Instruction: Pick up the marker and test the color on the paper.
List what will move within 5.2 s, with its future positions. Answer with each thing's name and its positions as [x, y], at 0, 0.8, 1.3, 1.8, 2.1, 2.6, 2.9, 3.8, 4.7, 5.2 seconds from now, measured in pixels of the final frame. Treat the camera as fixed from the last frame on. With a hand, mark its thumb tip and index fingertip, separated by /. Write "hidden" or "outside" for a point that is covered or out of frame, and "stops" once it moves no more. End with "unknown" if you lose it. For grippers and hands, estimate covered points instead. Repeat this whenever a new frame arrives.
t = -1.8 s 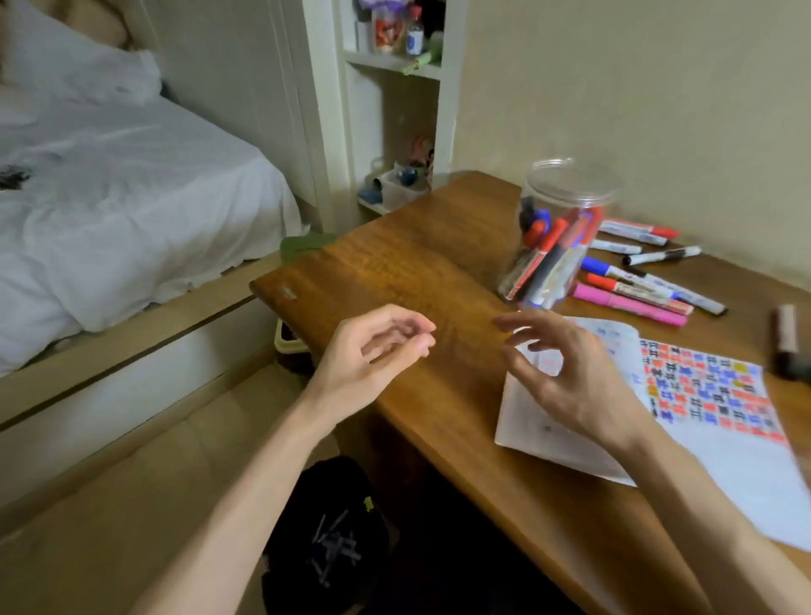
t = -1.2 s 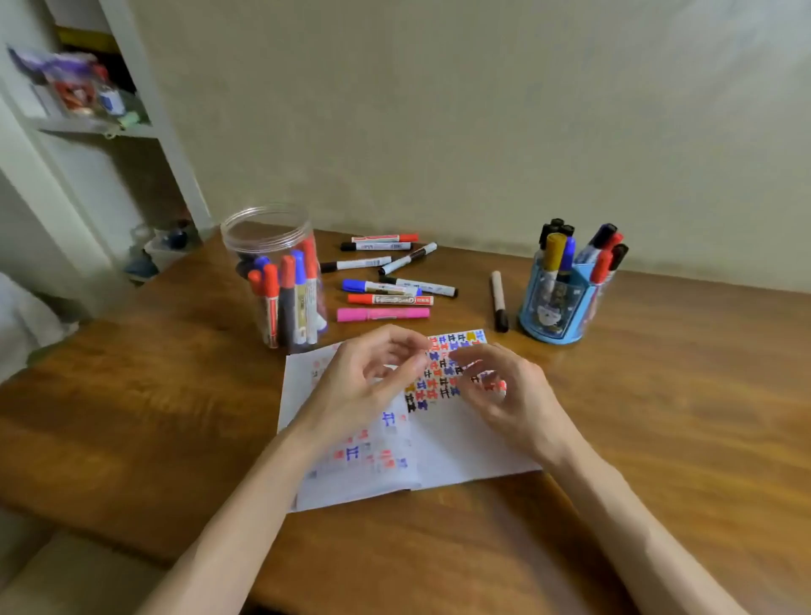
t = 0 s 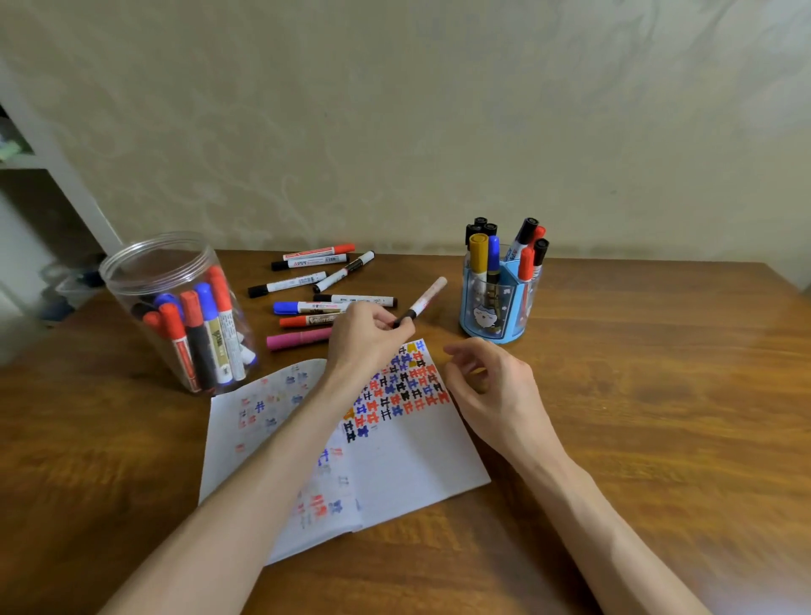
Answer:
white marker with black cap and orange end: [422, 302] [439, 354] [462, 350] [438, 368] [433, 372] [433, 370] [432, 374] [457, 355] [429, 367] [427, 369]
left hand: [406, 319]/[399, 325] [376, 380]/[386, 368] [329, 357]/[341, 368] [342, 366]/[347, 353] [339, 370]/[343, 356] [337, 371]/[340, 358] [335, 370]/[340, 353] [342, 393]/[340, 369] [352, 399]/[360, 369] [354, 393]/[364, 370]
right hand: [446, 367]/[446, 348] [410, 353]/[400, 370] [421, 354]/[413, 362] [379, 389]/[381, 397] [375, 399]/[379, 409] [374, 399]/[377, 405] [372, 400]/[374, 407] [397, 368]/[396, 372] [401, 365]/[384, 387] [398, 371]/[377, 382]

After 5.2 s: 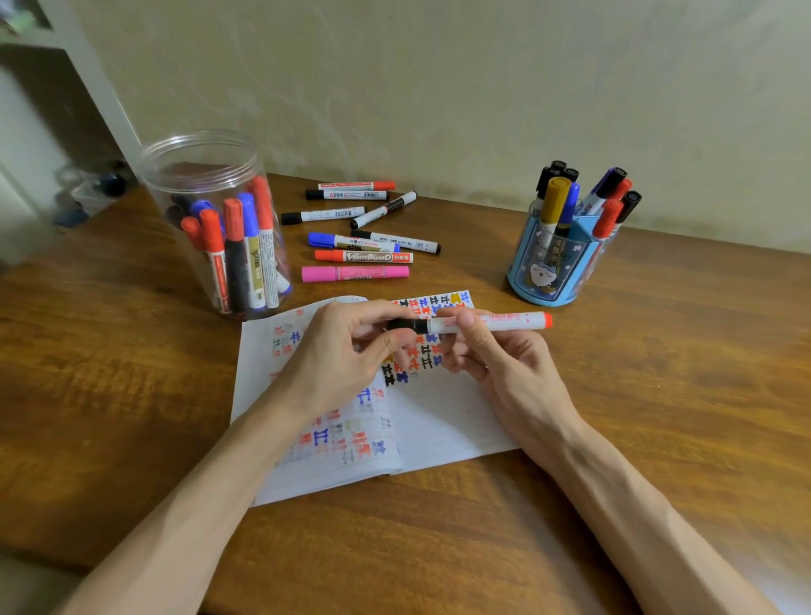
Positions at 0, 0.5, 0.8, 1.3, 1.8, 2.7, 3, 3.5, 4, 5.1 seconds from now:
white marker with black cap and orange end: [474, 323] [413, 321] [269, 317] outside hidden hidden hidden hidden hidden hidden
pink highlighter: [356, 273] [356, 273] [356, 273] [356, 273] [356, 273] [356, 273] [356, 273] [365, 273] [446, 303] [499, 295]
left hand: [409, 335]/[423, 313] [399, 302]/[397, 284] [249, 282]/[261, 258] outside outside [329, 315]/[337, 301] [360, 269]/[363, 243] [366, 280]/[366, 253] [439, 321]/[437, 274] [383, 299]/[395, 288]
right hand: [466, 318]/[438, 327] [437, 363]/[435, 345] [383, 373]/[372, 349] [151, 400]/[140, 373] outside [408, 347]/[402, 327] [425, 345]/[419, 324] [429, 340]/[425, 321] [474, 284]/[459, 304] [477, 283]/[470, 311]

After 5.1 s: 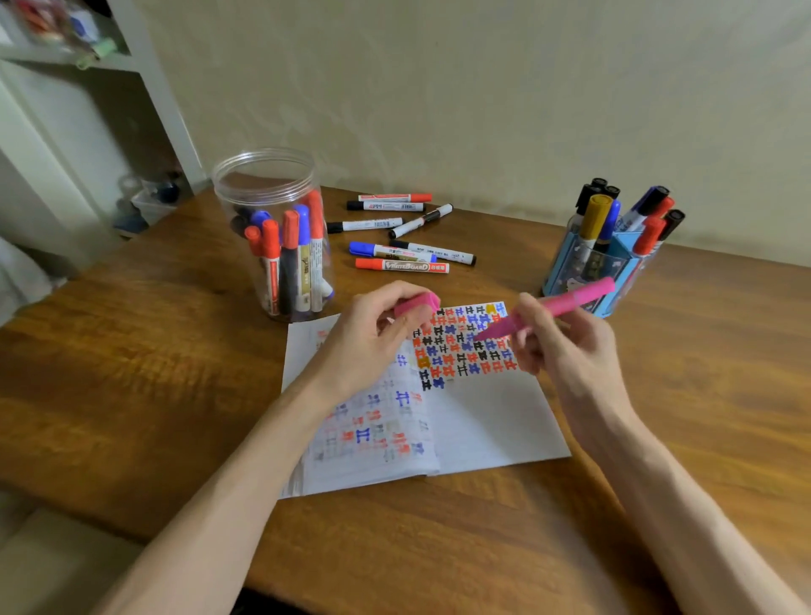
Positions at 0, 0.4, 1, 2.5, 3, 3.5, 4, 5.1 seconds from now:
pink highlighter: [545, 309] [515, 342] [513, 355] [518, 358] [529, 341] [498, 337] [488, 335] [362, 330]
left hand: [430, 309]/[441, 299] [421, 310]/[424, 294] [428, 319]/[430, 300] [432, 325]/[434, 306] [436, 346]/[437, 309] [448, 350]/[452, 321] [444, 350]/[450, 318] [368, 300]/[367, 278]
right hand: [522, 298]/[514, 324] [487, 348]/[479, 351] [482, 369]/[478, 359] [484, 372]/[480, 365] [496, 347]/[488, 347] [492, 341]/[482, 327] [494, 337]/[483, 335] [406, 376]/[400, 341]

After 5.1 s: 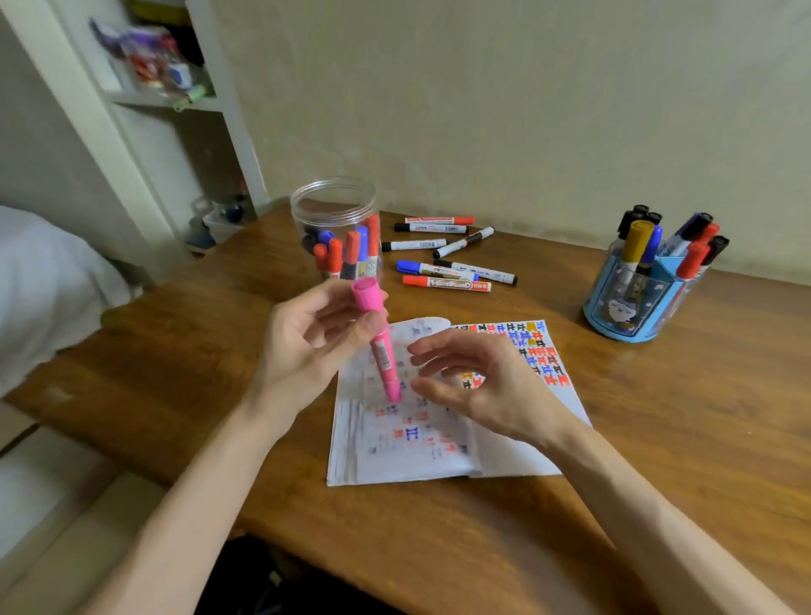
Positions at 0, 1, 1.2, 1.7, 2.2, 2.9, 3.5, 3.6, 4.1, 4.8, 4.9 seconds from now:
red whiteboard marker with red label: [446, 283] [446, 283] [446, 283] [446, 283] [446, 283] [446, 283] [446, 283] [446, 283] [432, 321] [467, 305] [476, 321]
blue-capped marker with gold label: [436, 271] [436, 271] [436, 271] [436, 271] [436, 271] [436, 271] [448, 301] [449, 303] [436, 309] hidden hidden
slim white marker with red cap: [438, 219] [438, 219] [438, 219] [438, 219] [438, 219] [422, 216] [457, 259] [457, 268] [438, 272] stops
white marker with black cap: [431, 228] [431, 228] [431, 228] [431, 228] [431, 228] [398, 225] [418, 252] [422, 257] [444, 285] [427, 283] [427, 283]
white marker with black cap: [413, 245] [413, 245] [413, 245] [413, 245] [413, 245] [413, 245] [381, 263] [379, 268] [385, 273] [400, 285] [400, 285]
marker with black label and white end: [464, 242] [464, 242] [464, 242] [464, 242] [464, 242] [438, 239] [484, 273] [487, 283] [499, 294] stops
thick black whiteboard marker: [478, 271] [478, 271] [478, 271] [478, 271] [478, 271] [478, 271] [465, 279] [465, 289] [451, 299] stops
left hand: [384, 313]/[383, 293] [54, 491]/[83, 467] [145, 438]/[168, 423] [410, 338]/[414, 318] [453, 272]/[433, 253] [464, 226]/[430, 209] [471, 257]/[457, 248] [470, 264]/[457, 254] [440, 319]/[438, 293] [470, 312]/[462, 302] [483, 330]/[473, 315]
right hand: [419, 384]/[413, 352] [247, 404]/[231, 392] [278, 400]/[264, 389] [453, 366]/[447, 358] [475, 356]/[473, 353] [504, 322]/[491, 318] [499, 322]/[494, 314] [499, 324]/[494, 315] [501, 330]/[496, 323] [498, 323]/[497, 319] [499, 323]/[497, 323]

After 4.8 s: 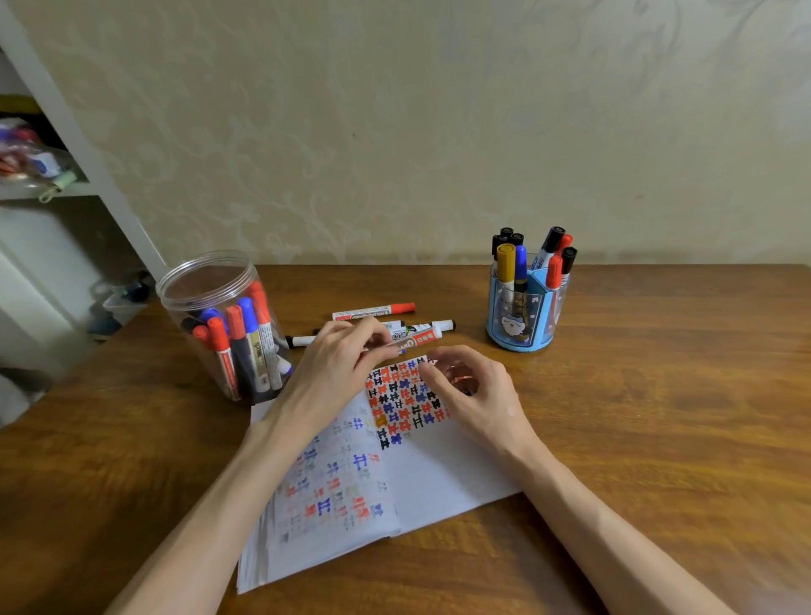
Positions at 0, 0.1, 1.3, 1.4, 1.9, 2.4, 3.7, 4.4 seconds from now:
red whiteboard marker with red label: [405, 342] [415, 358] [445, 362] [450, 358] [442, 364] [492, 352] [454, 382] [453, 382]
left hand: [397, 355]/[389, 346] [410, 372]/[400, 358] [399, 387]/[389, 418] [402, 385]/[387, 419] [401, 393]/[414, 382] [344, 364]/[355, 373] [382, 398]/[378, 377] [380, 392]/[379, 372]
right hand: [423, 363]/[426, 356] [422, 363]/[424, 361] [409, 370]/[405, 384] [412, 367]/[407, 383] [404, 377]/[397, 385] [454, 357]/[450, 369] [414, 401]/[414, 404] [412, 401]/[413, 406]

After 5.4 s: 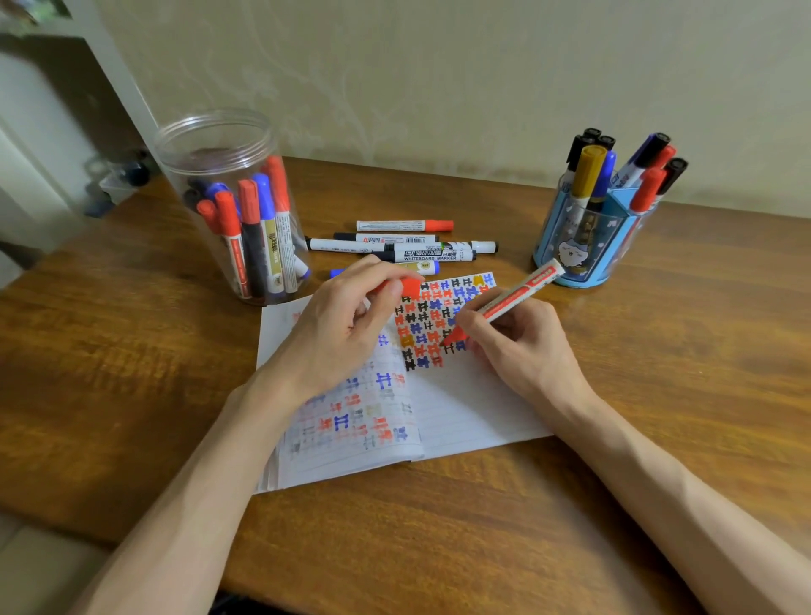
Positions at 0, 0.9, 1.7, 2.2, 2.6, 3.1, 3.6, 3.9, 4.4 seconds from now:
red whiteboard marker with red label: [506, 301] [491, 295] [489, 285] [513, 283] [488, 300] [472, 304] [468, 305] [466, 305] [369, 229]
left hand: [404, 287]/[418, 275] [429, 310]/[435, 284] [419, 301]/[426, 284] [416, 299]/[421, 277] [427, 307]/[433, 284] [422, 310]/[430, 285] [413, 308]/[423, 279] [419, 311]/[428, 289] [372, 194]/[376, 165]
right hand: [464, 312]/[460, 322] [481, 296]/[471, 294] [489, 287]/[479, 289] [506, 282]/[493, 282] [477, 308]/[481, 298] [483, 311]/[481, 301] [475, 308]/[478, 306] [474, 310]/[478, 306] [444, 343]/[438, 307]

